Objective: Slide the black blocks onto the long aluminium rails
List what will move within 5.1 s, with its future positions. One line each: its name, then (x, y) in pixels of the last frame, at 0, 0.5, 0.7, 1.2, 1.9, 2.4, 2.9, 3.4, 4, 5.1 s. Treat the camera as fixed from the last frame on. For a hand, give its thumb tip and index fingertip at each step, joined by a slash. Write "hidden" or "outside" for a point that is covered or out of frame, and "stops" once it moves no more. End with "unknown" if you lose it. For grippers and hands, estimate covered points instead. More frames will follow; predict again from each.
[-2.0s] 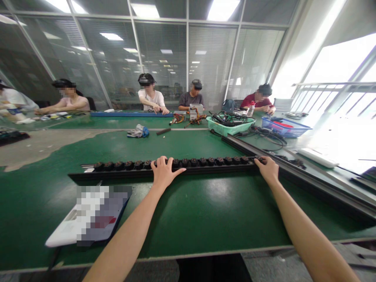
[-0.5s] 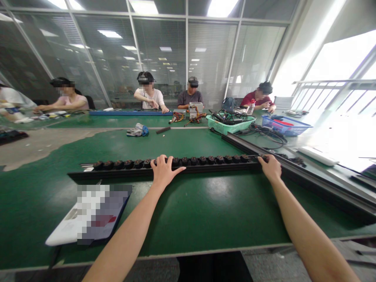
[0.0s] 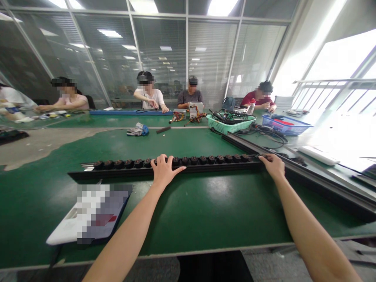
black socket block: (269, 158) (268, 158) (268, 157) (270, 158) (280, 164) (279, 166) stops
right hand: (260, 157)/(264, 156) (261, 157)/(265, 156) (262, 157)/(264, 156) (262, 157)/(266, 157) (269, 165)/(279, 167) (259, 157)/(262, 152) (245, 158)/(240, 152) stops

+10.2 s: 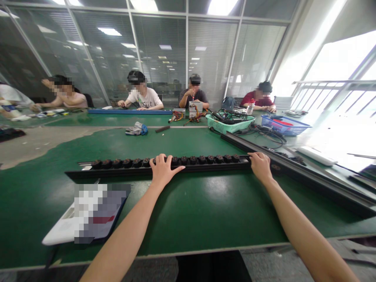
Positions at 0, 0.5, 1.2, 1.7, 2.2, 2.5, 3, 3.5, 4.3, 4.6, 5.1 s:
black socket block: (254, 158) (255, 159) (255, 159) (255, 159) (256, 159) (257, 159) (258, 159) (259, 159) (260, 159) stops
right hand: (252, 158)/(247, 154) (252, 157)/(249, 154) (252, 158)/(250, 154) (253, 158)/(249, 154) (254, 158)/(251, 154) (255, 158)/(251, 154) (256, 158)/(252, 154) (256, 158)/(253, 154) (258, 158)/(254, 154) stops

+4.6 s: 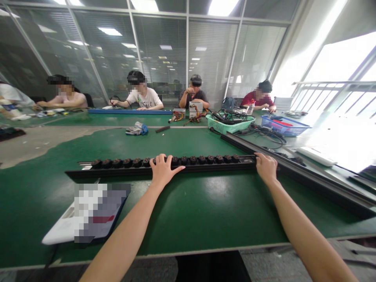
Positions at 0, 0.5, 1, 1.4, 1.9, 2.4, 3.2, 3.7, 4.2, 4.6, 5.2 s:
black socket block: (261, 159) (262, 159) (262, 159) (263, 159) (264, 159) (264, 160) (264, 159) (266, 159) (271, 160) (269, 172) (271, 177)
right hand: (259, 158)/(255, 154) (260, 158)/(256, 153) (261, 158)/(257, 154) (262, 158)/(257, 154) (263, 158)/(260, 154) (263, 158)/(260, 154) (263, 158)/(261, 155) (264, 157)/(261, 152) (265, 159)/(266, 159) (262, 172)/(265, 171) (237, 160)/(232, 151)

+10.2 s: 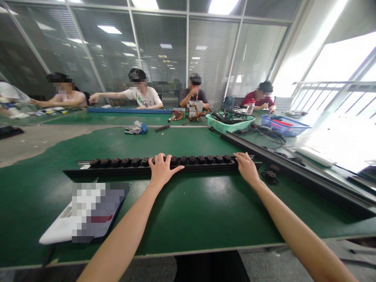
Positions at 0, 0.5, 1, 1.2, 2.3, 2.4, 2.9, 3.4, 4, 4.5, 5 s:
black socket block: (239, 158) (239, 158) (239, 158) (240, 158) (241, 158) (241, 158) (241, 158) (243, 158) (246, 160) stops
right hand: (237, 158)/(231, 154) (237, 159)/(231, 154) (238, 158)/(232, 154) (239, 158)/(233, 154) (239, 158)/(233, 155) (239, 158)/(233, 155) (239, 158)/(233, 155) (242, 158)/(236, 154) (242, 158)/(242, 153) (242, 158)/(243, 156) (242, 158)/(245, 158)

